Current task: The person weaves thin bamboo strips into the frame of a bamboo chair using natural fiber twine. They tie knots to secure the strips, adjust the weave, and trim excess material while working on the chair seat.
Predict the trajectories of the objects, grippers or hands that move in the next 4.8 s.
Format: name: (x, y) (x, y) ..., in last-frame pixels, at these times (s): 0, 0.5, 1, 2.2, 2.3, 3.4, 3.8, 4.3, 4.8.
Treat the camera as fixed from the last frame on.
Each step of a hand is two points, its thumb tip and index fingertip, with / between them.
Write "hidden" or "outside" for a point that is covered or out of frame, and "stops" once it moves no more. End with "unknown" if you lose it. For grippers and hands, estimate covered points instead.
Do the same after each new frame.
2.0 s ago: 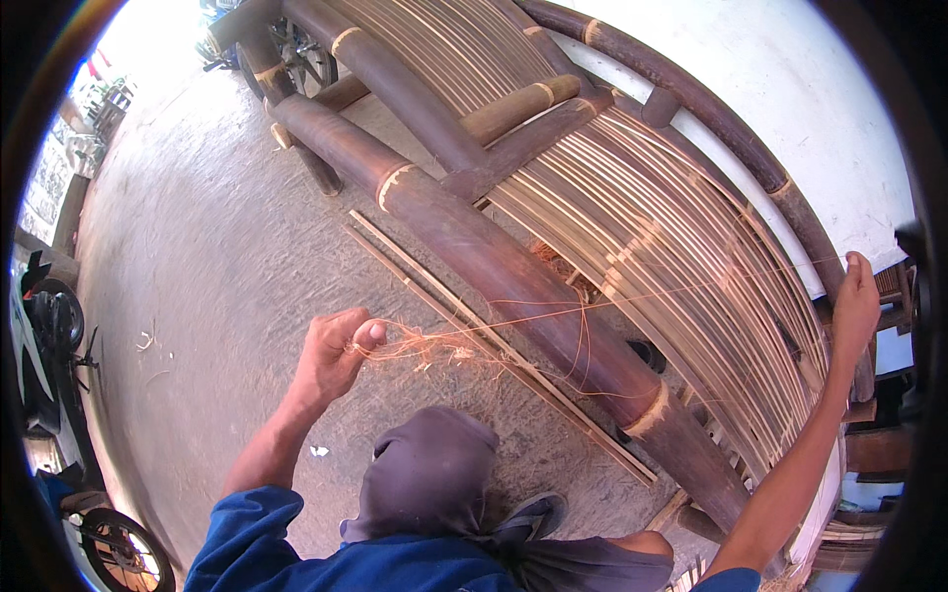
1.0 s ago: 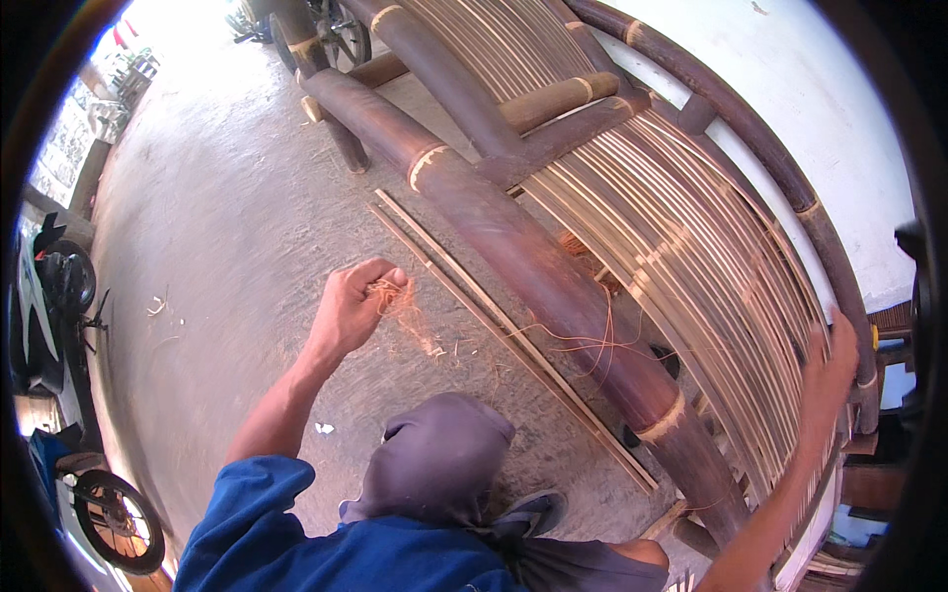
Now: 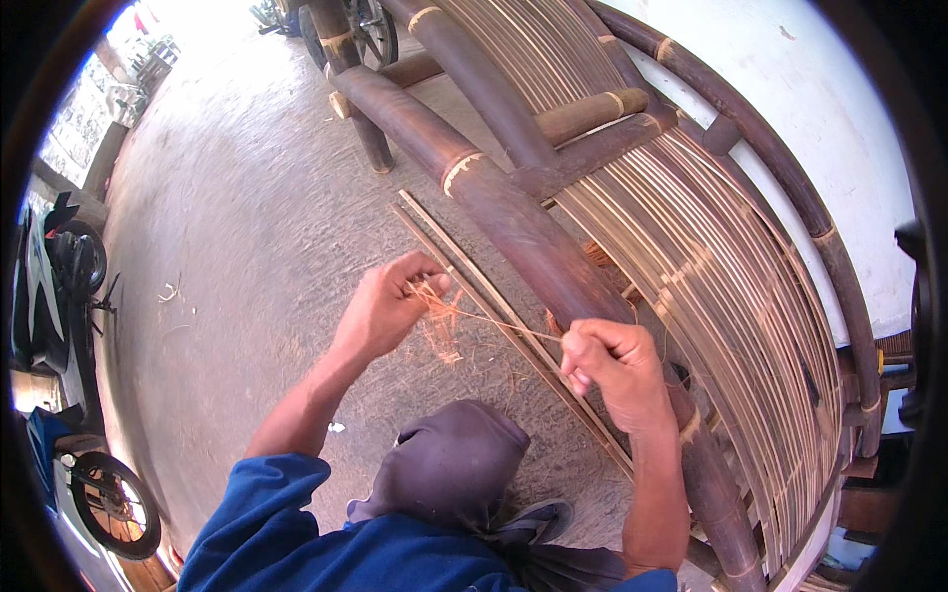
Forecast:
tangled bundle of orange twine: (438, 318) (496, 346) (484, 322) (480, 339) (477, 317) (383, 325) stops
single strand of orange twine: hidden hidden hidden hidden hidden hidden hidden (580, 309) (659, 417)
left hand: (450, 284)/(439, 282) (514, 330)/(498, 322) (496, 306)/(491, 296) (461, 291)/(488, 305) (461, 291)/(487, 305) (626, 360)/(630, 284) (631, 323)/(629, 337) (315, 180)/(313, 205) (310, 267)/(313, 231)
right hand: (563, 342)/(550, 360) (565, 304)/(549, 331) (500, 354)/(511, 345) (549, 320)/(530, 314) (547, 320)/(527, 316) (680, 318)/(681, 348) (623, 309)/(642, 321) (742, 418)/(732, 419) (703, 451)/(702, 450)

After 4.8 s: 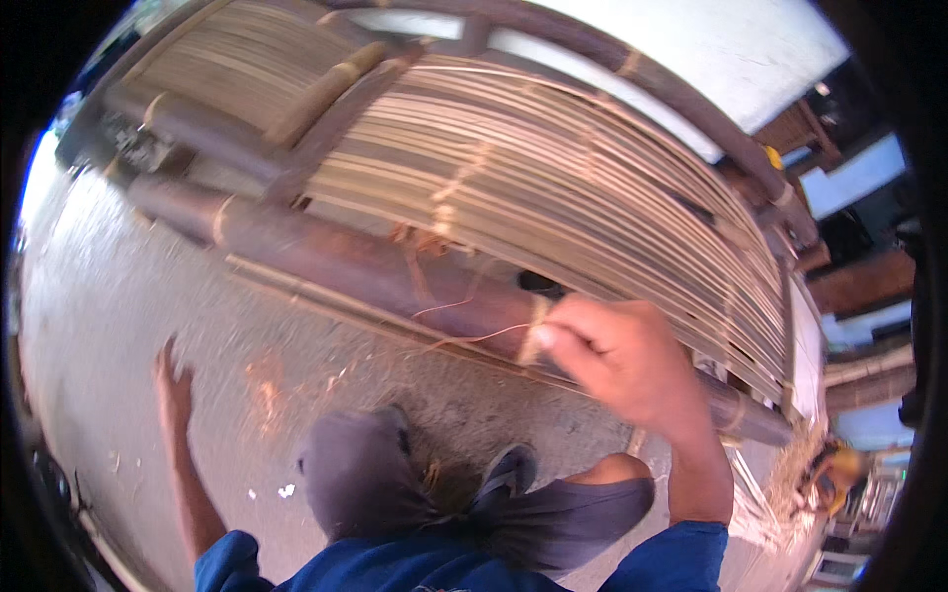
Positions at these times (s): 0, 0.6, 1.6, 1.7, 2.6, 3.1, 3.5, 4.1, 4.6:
single strand of orange twine: (474, 337) (273, 352) (311, 342) (326, 344) hidden hidden hidden (598, 550) hidden
left hand: (183, 369)/(170, 338) (188, 351)/(195, 367) (311, 355)/(309, 341) (308, 356)/(314, 355) (340, 388)/(340, 384) (237, 408)/(231, 404) (185, 376)/(181, 384) (390, 432)/(415, 424) (572, 578)/(543, 581)
right hand: (550, 345)/(555, 343) (378, 357)/(396, 358) (304, 334)/(324, 339) (333, 341)/(345, 341) (576, 411)/(571, 394) (601, 444)/(610, 442) (602, 436)/(601, 427) (591, 523)/(584, 522) (871, 382)/(856, 407)

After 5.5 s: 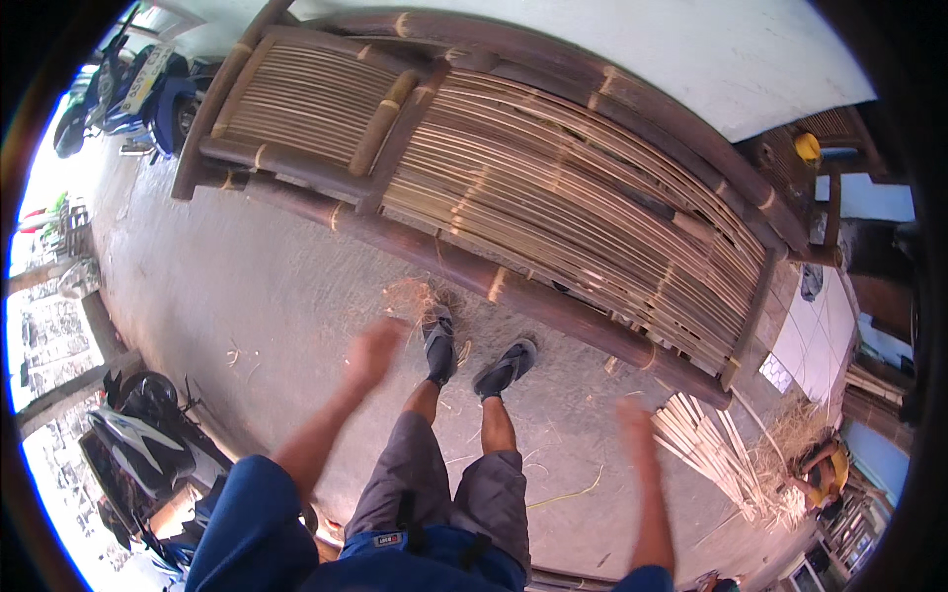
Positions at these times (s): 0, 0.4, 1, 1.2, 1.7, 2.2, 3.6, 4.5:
single strand of orange twine: hidden (501, 359) (509, 346) (505, 344) (513, 343) (513, 341) (536, 324) (526, 277)
left hand: (393, 341)/(401, 329) (481, 353)/(470, 358) (413, 308)/(402, 316) (417, 308)/(412, 311) (505, 348)/(504, 359) (496, 336)/(495, 348) (527, 325)/(523, 324) (512, 272)/(505, 272)
right hand: (618, 412)/(616, 405) (522, 377)/(524, 377) (605, 386)/(609, 389) (593, 381)/(597, 382) (526, 353)/(524, 339) (533, 341)/(523, 349) (545, 324)/(543, 327) (535, 291)/(540, 276)

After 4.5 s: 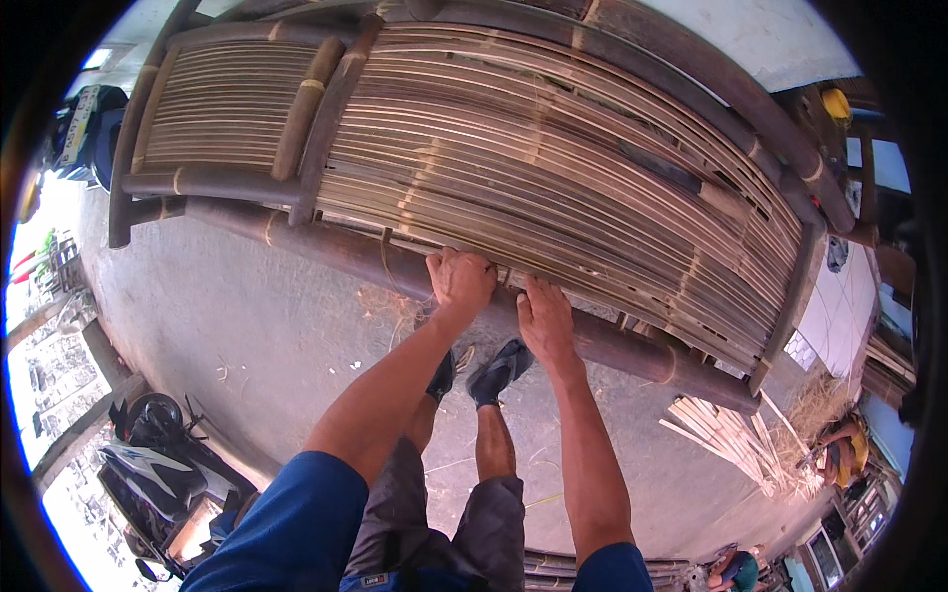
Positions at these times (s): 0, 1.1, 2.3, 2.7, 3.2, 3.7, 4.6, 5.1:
single strand of orange twine: (508, 277) (515, 281) (519, 301) (514, 300) (508, 292) (511, 299) stops
left hand: (491, 270)/(482, 271) (499, 273)/(491, 274) (509, 313)/(510, 305) (501, 304)/(504, 312) (501, 300)/(500, 314) (501, 301)/(496, 291) (499, 302)/(503, 310) (502, 307)/(499, 303)
right hand: (521, 295)/(525, 275) (518, 278)/(523, 282) (516, 307)/(523, 308) (509, 295)/(507, 309) (508, 300)/(503, 300) (515, 305)/(515, 299) (507, 296)/(500, 301) (513, 294)/(507, 305)

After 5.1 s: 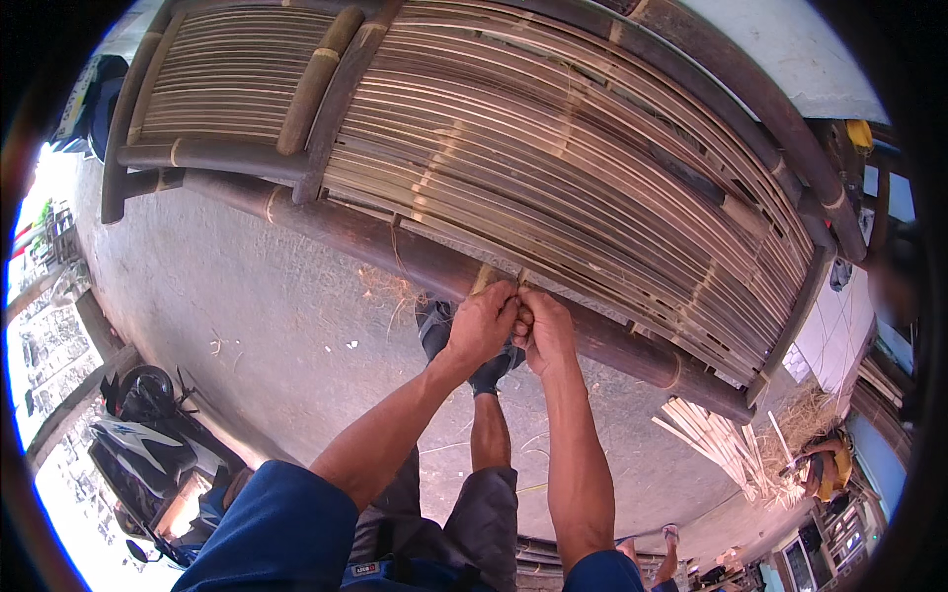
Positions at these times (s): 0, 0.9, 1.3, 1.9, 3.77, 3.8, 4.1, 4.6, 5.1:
tangled bundle of orange twine: (384, 283) (384, 283) (384, 283) (384, 283) (384, 283) (384, 283) (384, 283) (491, 327) (470, 380)
single strand of orange twine: (518, 292) (523, 291) (519, 305) (530, 300) (545, 299) stops
left hand: (515, 301)/(511, 297) (517, 298)/(516, 292) (506, 268)/(494, 271) (513, 299)/(509, 276) (465, 486)/(443, 475) (446, 474)/(424, 456) (307, 367)/(302, 374) (495, 336)/(483, 306) (460, 385)/(461, 387)
right hand: (526, 289)/(519, 299) (537, 300)/(527, 288) (534, 338)/(520, 344) (544, 322)/(536, 323) (593, 562)/(585, 571) (603, 560)/(598, 568) (654, 532)/(654, 546) (642, 540)/(653, 530) (533, 452)/(545, 440)

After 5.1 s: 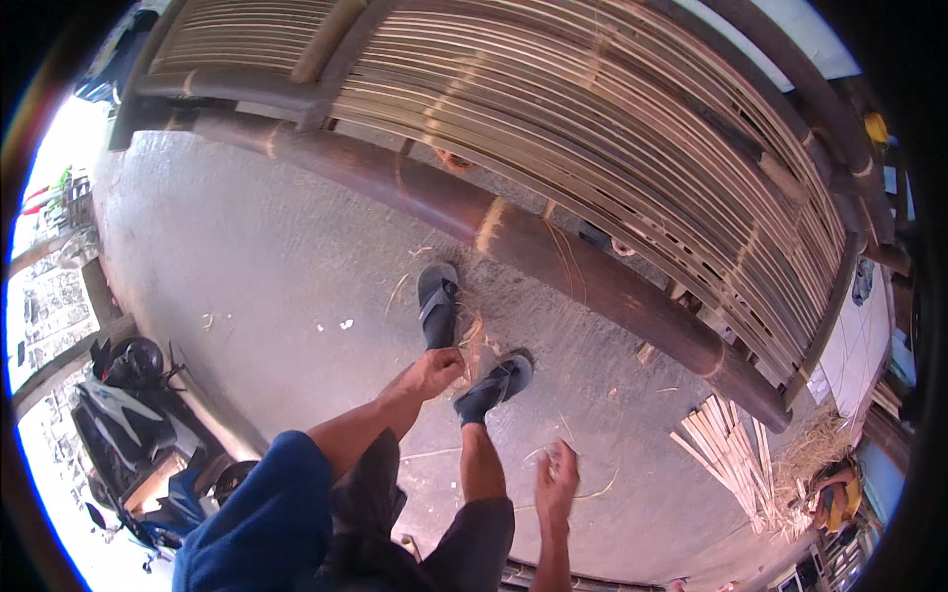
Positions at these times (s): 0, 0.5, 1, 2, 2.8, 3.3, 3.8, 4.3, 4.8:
tangled bundle of orange twine: (472, 348) outside outside hidden hidden hidden hidden hidden hidden
left hand: (461, 369)/(462, 372) (432, 443)/(442, 417) (429, 446)/(429, 428) (349, 341)/(353, 328) (322, 298)/(348, 283) (294, 248)/(303, 229) (219, 239)/(251, 171) (269, 289)/(306, 260) (232, 260)/(235, 231)
right hand: (541, 456)/(556, 442) (429, 447)/(434, 428) (440, 428)/(456, 402) unknown

